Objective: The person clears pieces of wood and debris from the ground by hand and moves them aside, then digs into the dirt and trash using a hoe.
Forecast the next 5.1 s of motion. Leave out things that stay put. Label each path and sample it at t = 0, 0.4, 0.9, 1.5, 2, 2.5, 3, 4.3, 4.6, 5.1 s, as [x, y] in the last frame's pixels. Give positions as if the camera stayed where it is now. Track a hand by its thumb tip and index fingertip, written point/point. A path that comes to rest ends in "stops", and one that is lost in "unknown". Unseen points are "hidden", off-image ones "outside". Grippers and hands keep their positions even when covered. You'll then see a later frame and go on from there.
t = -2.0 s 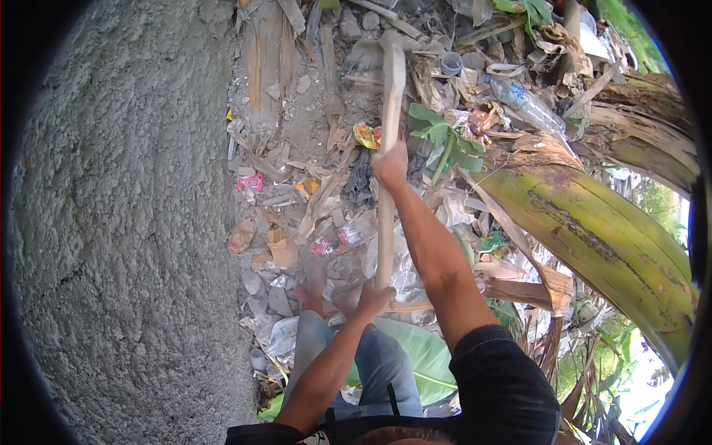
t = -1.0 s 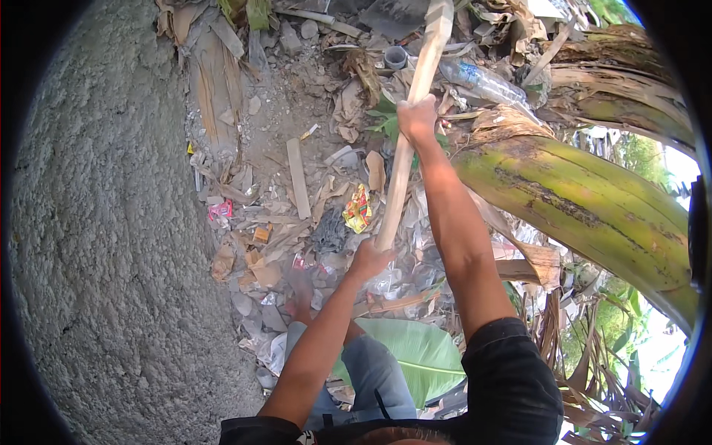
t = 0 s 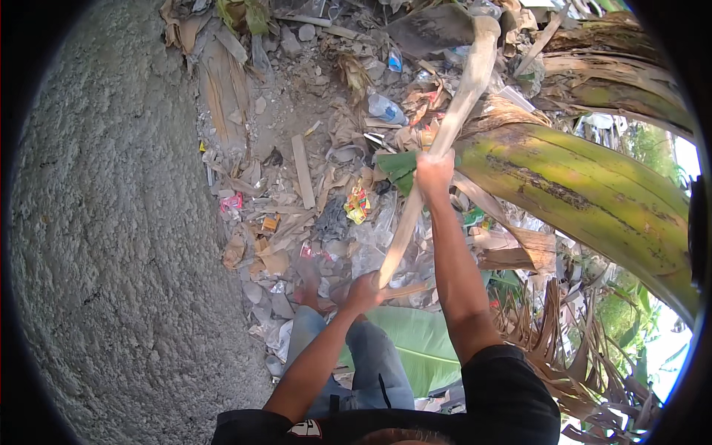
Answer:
wooden-handled hoe: [444, 139] [398, 210] [414, 265] [423, 330] [459, 370] [363, 252] [239, 235] [242, 226] [238, 226] [237, 214]
left hand: [385, 288]/[383, 279] [393, 348]/[389, 347] [375, 404]/[369, 404] [323, 432]/[317, 420] [345, 394]/[351, 381] [305, 415]/[294, 408] [262, 361]/[255, 354] [253, 353]/[249, 346] [248, 356]/[244, 349] [233, 353]/[229, 344]
right hand: [421, 153]/[434, 149] [385, 224]/[399, 217] [394, 274]/[397, 277] [406, 325]/[408, 328] [460, 354]/[458, 356] [336, 266]/[338, 271] [310, 211]/[320, 211] [408, 378]/[415, 374] [346, 206]/[351, 193] [346, 202]/[345, 197]

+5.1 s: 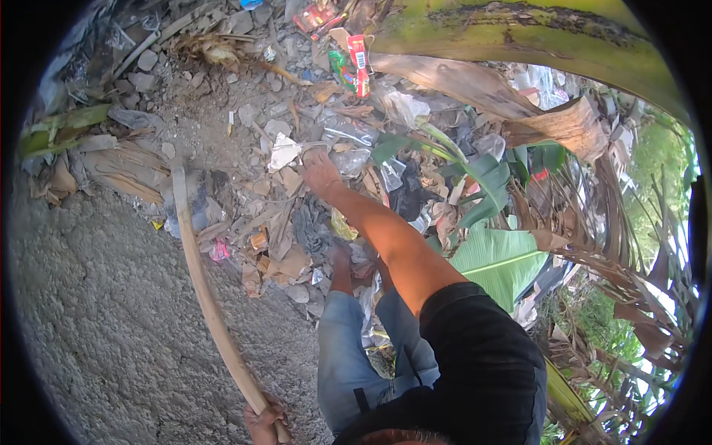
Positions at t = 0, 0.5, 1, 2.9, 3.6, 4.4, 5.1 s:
wooden-handled hoe: [201, 284] [192, 287] [208, 289] [314, 227] [307, 208] [433, 251] [299, 230]
short brown wood piece: [305, 150] [380, 180] [550, 414] hidden hidden hidden hidden
clear plastic bag: [349, 161] [393, 153] [409, 229] [403, 255] stops
left hand: [273, 409]/[268, 401] [223, 378]/[225, 373] [227, 361]/[227, 365] [420, 332]/[414, 326] [421, 303]/[417, 301] [469, 375]/[459, 371] [376, 347]/[368, 338]
right hand: [309, 171]/[307, 166] [368, 197]/[376, 190] [544, 412]/[541, 418] [324, 254]/[329, 241] [311, 225]/[321, 203] [420, 259]/[423, 265] [297, 243]/[306, 238]

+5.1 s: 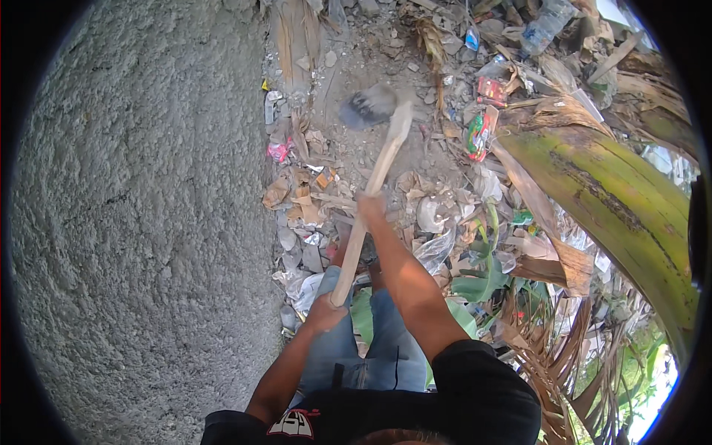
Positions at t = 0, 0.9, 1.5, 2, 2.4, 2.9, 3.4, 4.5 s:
wooden-handled hoe: [373, 189] [309, 242] [347, 122] [337, 208] [401, 204] [514, 84] [456, 185] [444, 201]
large clear plastic bottle: [547, 27] [547, 27] [547, 27] [547, 27] [547, 27] [547, 27] [547, 27] [498, 100]
left hand: [343, 313]/[340, 304] [294, 358]/[285, 351] [305, 267]/[295, 257] [315, 319]/[306, 313] [335, 327]/[326, 315] [434, 198]/[431, 187] [408, 301]/[402, 299] [402, 323]/[397, 323]
right hand: [359, 196]/[365, 199] [295, 252]/[300, 253] [321, 140]/[333, 141] [323, 216]/[324, 221] [373, 219]/[381, 218] [492, 85]/[507, 86] [438, 196]/[450, 195] [424, 216]/[439, 213]

